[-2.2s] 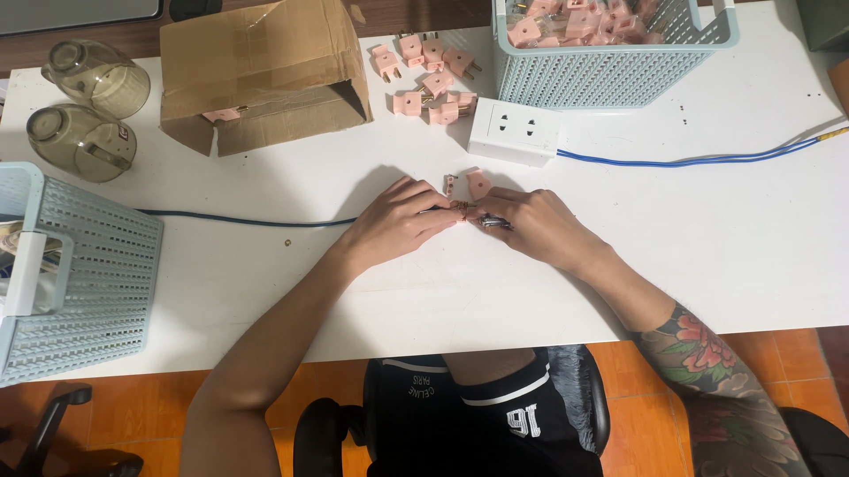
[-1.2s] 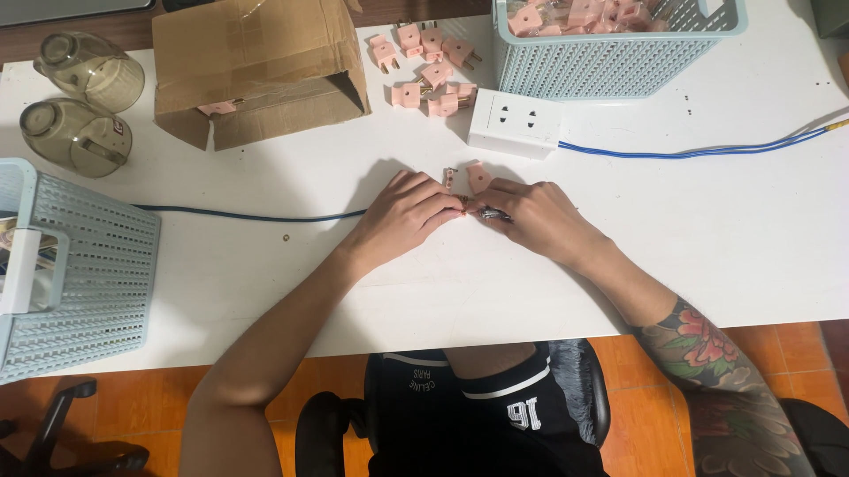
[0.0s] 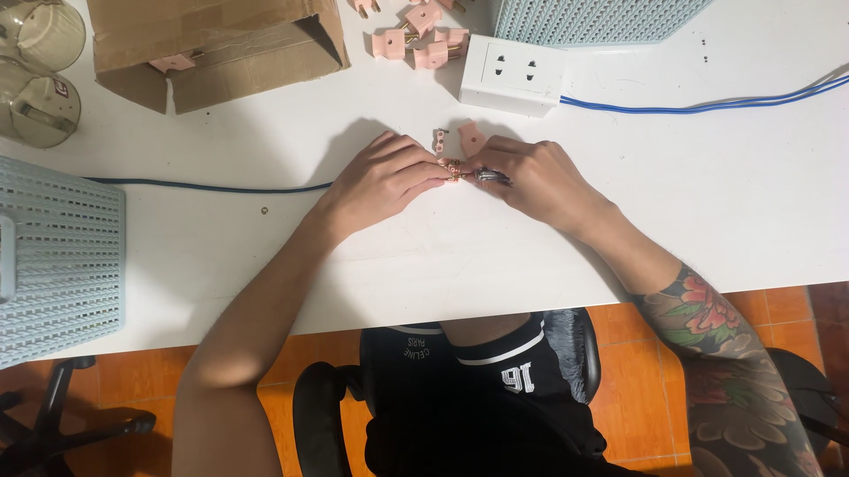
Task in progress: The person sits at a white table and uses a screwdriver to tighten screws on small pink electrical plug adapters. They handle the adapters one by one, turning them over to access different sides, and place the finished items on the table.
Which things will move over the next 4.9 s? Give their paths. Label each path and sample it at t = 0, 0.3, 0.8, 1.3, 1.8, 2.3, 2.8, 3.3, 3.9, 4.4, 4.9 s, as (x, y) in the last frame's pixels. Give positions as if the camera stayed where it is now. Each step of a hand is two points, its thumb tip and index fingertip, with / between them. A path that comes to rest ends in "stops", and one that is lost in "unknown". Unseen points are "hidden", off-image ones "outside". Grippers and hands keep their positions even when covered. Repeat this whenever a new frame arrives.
small clear-handled screwdriver: (491, 175) (489, 178) (487, 185) (513, 137) (500, 126) (483, 143) (476, 149) (463, 152) stops
left hand: (446, 178)/(446, 176) (446, 179)/(446, 175) (441, 177)/(445, 181) (439, 176)/(447, 181) (446, 179)/(451, 182) (444, 173)/(448, 180) (445, 181)/(444, 185) (443, 179)/(431, 188) (441, 179)/(431, 188) (444, 179)/(439, 186) (445, 180)/(439, 187)
right hand: (471, 176)/(472, 171) (469, 178)/(469, 171) (474, 188)/(464, 180) (492, 150)/(482, 115) (509, 127)/(504, 75) (504, 140)/(484, 100) (479, 152)/(461, 109) (465, 156)/(452, 125) (469, 147)/(450, 117) (459, 155)/(451, 126) (463, 151)/(453, 127)

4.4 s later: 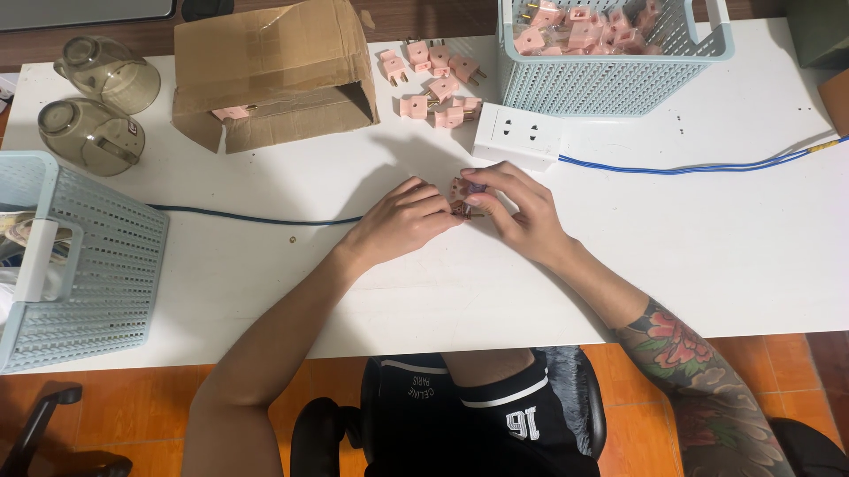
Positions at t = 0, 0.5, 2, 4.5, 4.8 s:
small clear-handled screwdriver: (474, 192) (474, 195) (479, 189) (493, 189) (497, 193)
left hand: (456, 219)/(451, 225) (457, 220)/(451, 226) (456, 220)/(455, 224) outside (479, 401)/(459, 381)

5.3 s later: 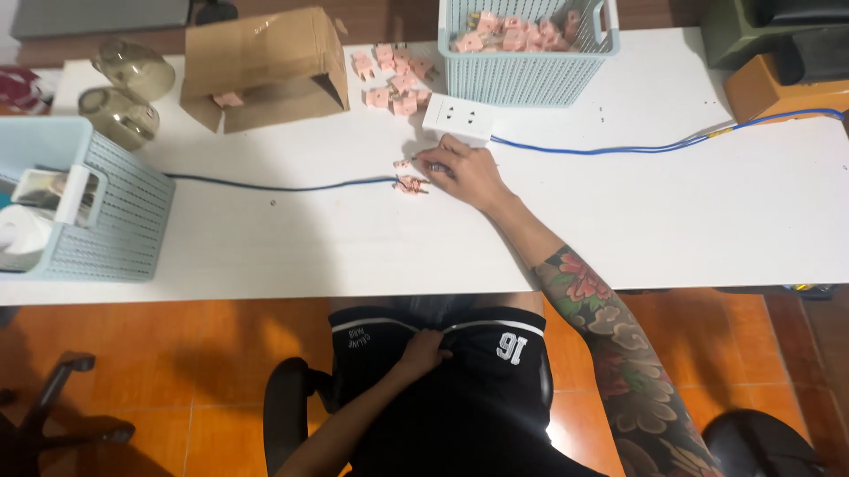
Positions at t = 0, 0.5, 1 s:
left hand: (452, 350)/(443, 342) (440, 355)/(445, 320) (437, 326)/(456, 341)

